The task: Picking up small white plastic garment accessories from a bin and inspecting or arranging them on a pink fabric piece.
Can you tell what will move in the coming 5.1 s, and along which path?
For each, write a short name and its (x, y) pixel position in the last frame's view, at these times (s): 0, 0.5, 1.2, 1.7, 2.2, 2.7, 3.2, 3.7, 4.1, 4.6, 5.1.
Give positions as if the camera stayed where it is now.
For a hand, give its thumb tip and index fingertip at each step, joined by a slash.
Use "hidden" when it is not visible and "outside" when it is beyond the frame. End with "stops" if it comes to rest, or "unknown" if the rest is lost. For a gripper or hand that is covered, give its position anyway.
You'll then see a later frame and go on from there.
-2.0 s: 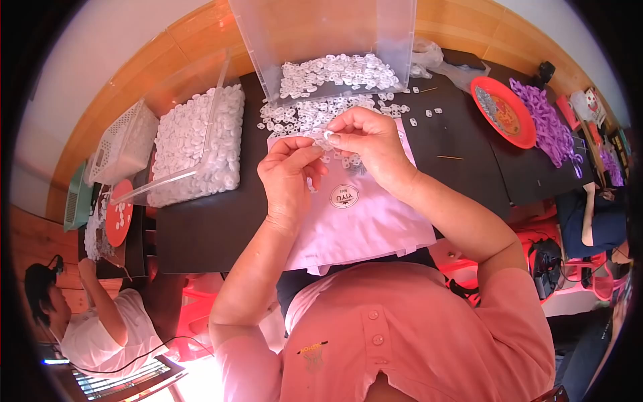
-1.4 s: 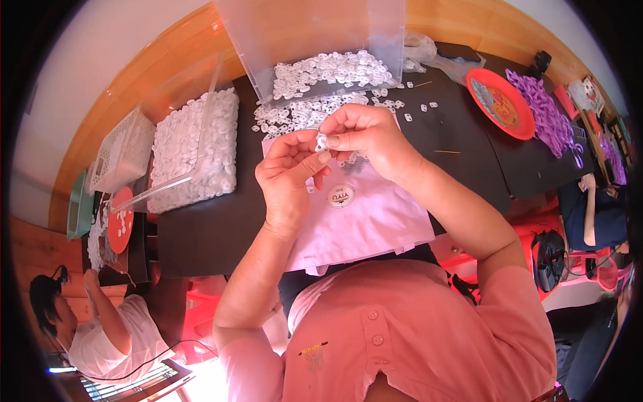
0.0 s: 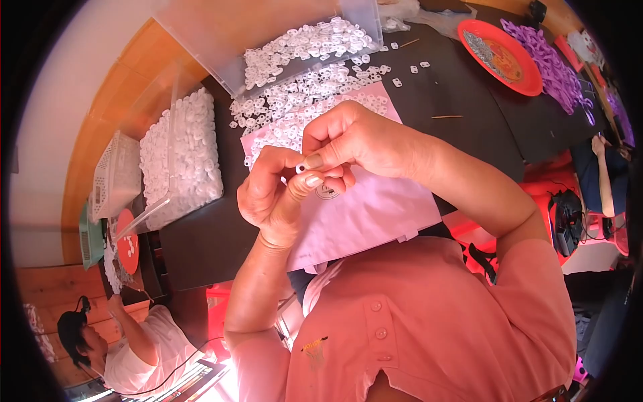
white plastic cord-lock shell: (300, 169) (133, 136) hidden hidden hidden hidden hidden hidden hidden hidden hidden
small white plastic insert: hidden hidden hidden (311, 138) (299, 131) (295, 131) (292, 131) (296, 134) (298, 135) stops
left hand: (321, 175)/(302, 160) (134, 136)/(122, 134) (322, 144)/(318, 143) (299, 134)/(310, 134) (292, 136)/(300, 127) (290, 134)/(295, 126) (291, 134)/(293, 128) (297, 138)/(297, 130) (298, 139)/(298, 131) stops
right hand: (308, 163)/(319, 173) (318, 92)/(318, 102) (342, 128)/(340, 124) (319, 135)/(323, 132) (337, 150)/(331, 143) (341, 147)/(334, 146) (353, 140)/(345, 139) (351, 135)/(348, 132) (352, 139)/(346, 137) (355, 152)/(351, 150) (360, 148)/(354, 144)

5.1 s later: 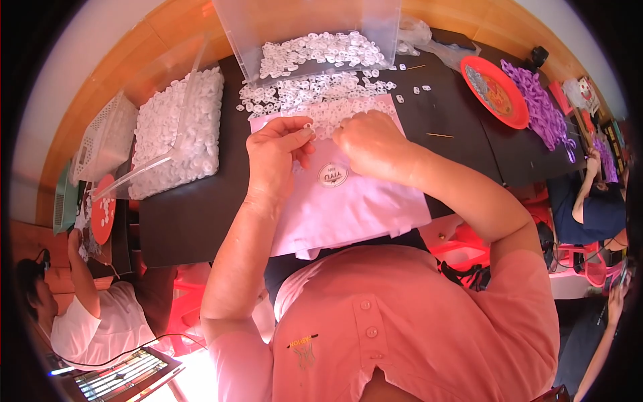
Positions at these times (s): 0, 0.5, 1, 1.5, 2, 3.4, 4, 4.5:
small white plastic insert: (307, 127) (324, 137) (315, 129) (315, 127) (316, 131) (282, 116) (287, 118) (284, 113)
left hand: (308, 132)/(309, 124) (324, 139)/(325, 134) (316, 133)/(316, 125) (312, 131)/(311, 124) (314, 134)/(312, 127) (281, 118)/(283, 123) (282, 120)/(285, 123) (280, 117)/(284, 117)
right hand: (357, 150)/(352, 146) (356, 143)/(348, 136) (329, 127)/(326, 125) (325, 126)/(322, 121) (332, 127)/(324, 125) (330, 116)/(328, 109) (339, 127)/(335, 123) (317, 145)/(317, 139)

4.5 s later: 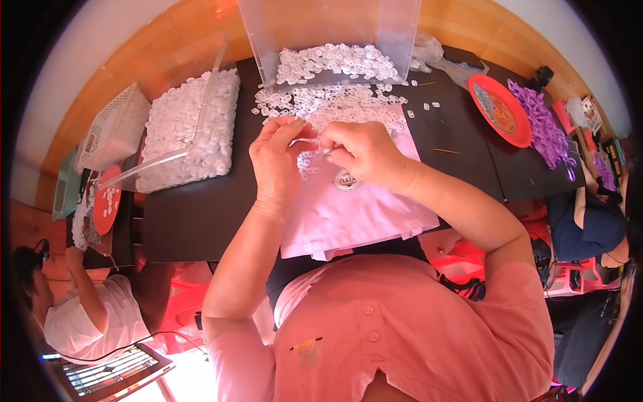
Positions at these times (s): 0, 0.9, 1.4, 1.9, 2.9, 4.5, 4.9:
small white plastic insert: (301, 120) (310, 124) (319, 129) (333, 143) hidden hidden hidden
white plastic cord-lock shell: hidden (334, 116) (332, 122) (334, 136) (335, 151) (209, 108) hidden
left hand: (298, 123)/(301, 123) (307, 126)/(311, 127) (318, 132)/(321, 135) (341, 147)/(333, 126) (348, 163)/(336, 143) (218, 110)/(201, 100) (326, 149)/(333, 140)
right hand: (331, 153)/(332, 147) (338, 120)/(334, 112) (337, 122)/(332, 117) (345, 125)/(336, 116) (341, 145)/(349, 158) (359, 106)/(353, 118) (369, 96)/(365, 109)

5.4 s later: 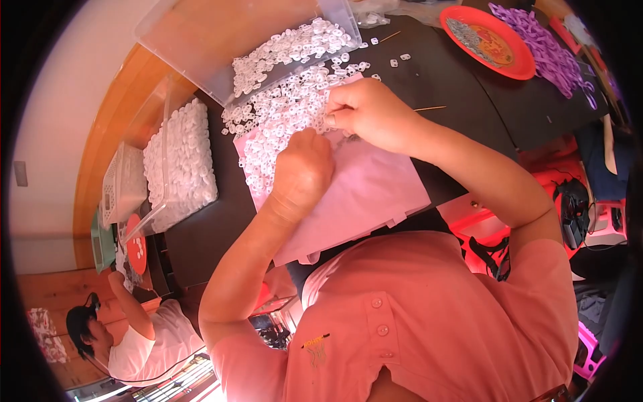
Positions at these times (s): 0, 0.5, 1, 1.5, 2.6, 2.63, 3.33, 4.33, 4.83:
left hand: (323, 152)/(324, 148) (269, 125)/(279, 134) (285, 178)/(283, 169) (298, 147)/(299, 146) (277, 137)/(284, 136) (277, 138)/(284, 136) (282, 139)/(286, 140) (283, 141)/(287, 141) (286, 142)/(290, 144)
right hand: (328, 120)/(332, 122) (293, 126)/(282, 125) (295, 146)/(295, 144) (300, 135)/(297, 133) (302, 130)/(296, 128) stops

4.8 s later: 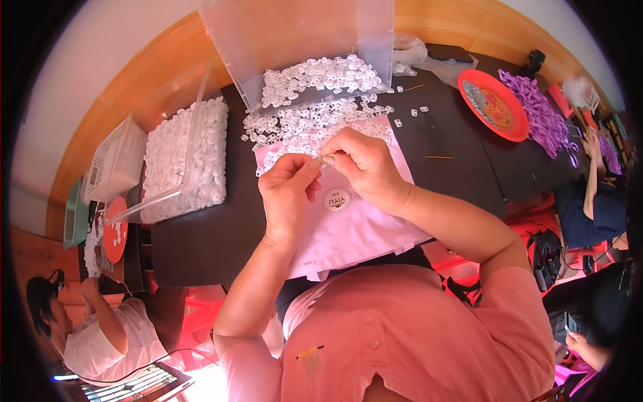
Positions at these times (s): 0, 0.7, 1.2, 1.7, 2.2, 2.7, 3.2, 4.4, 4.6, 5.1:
small white plastic insert: (320, 158) (314, 155) (302, 151) (278, 143) (296, 145) (307, 149) (306, 148) (315, 154) (317, 160) hidden
white plastic cord-lock shell: hidden hidden hidden hidden (313, 142) (319, 139) (317, 141) (318, 147) (319, 154) (319, 159)
left hand: (314, 161)/(316, 164) (312, 159)/(314, 165) (302, 155)/(306, 160) (272, 149)/(282, 147) (289, 149)/(293, 149) (304, 152)/(308, 154) (301, 152)/(305, 155) (315, 158)/(311, 150) (323, 164)/(315, 147) (322, 169)/(312, 154)
right hand: (333, 154)/(330, 153) (353, 86)/(350, 84) (354, 97)/(349, 95) (298, 190)/(296, 187) (319, 147)/(309, 144) (325, 138)/(318, 135) (323, 140)/(317, 138) (325, 145)/(319, 142) (328, 151)/(320, 140) (326, 159)/(328, 162)

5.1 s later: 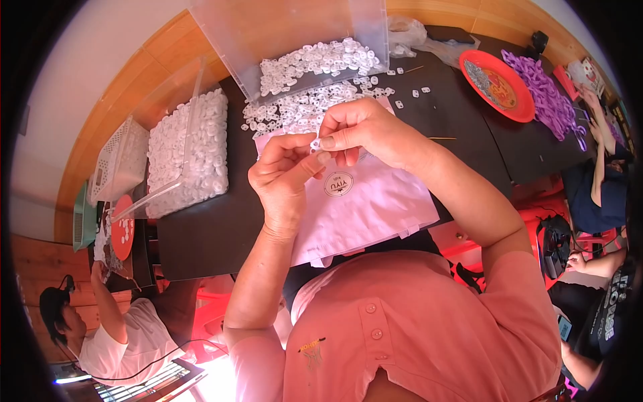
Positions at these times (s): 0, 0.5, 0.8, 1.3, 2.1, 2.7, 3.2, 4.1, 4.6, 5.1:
white plastic cord-lock shell: (315, 145) (320, 153) (315, 149) (317, 154) (316, 166) (312, 156) (146, 137) hidden hidden hidden
left hand: (320, 155)/(309, 139) (332, 165)/(322, 144) (326, 161)/(316, 141) (332, 167)/(317, 148) (337, 181)/(316, 161) (326, 165)/(307, 151) (145, 141)/(139, 132) (87, 183)/(79, 157) (113, 168)/(108, 141) (186, 148)/(187, 120)
right hand: (323, 144)/(325, 147) (327, 149)/(330, 152) (323, 145)/(327, 154) (323, 148)/(332, 158) (324, 159)/(330, 167) (320, 145)/(324, 157) (346, 81)/(342, 95) (333, 121)/(339, 119) stops

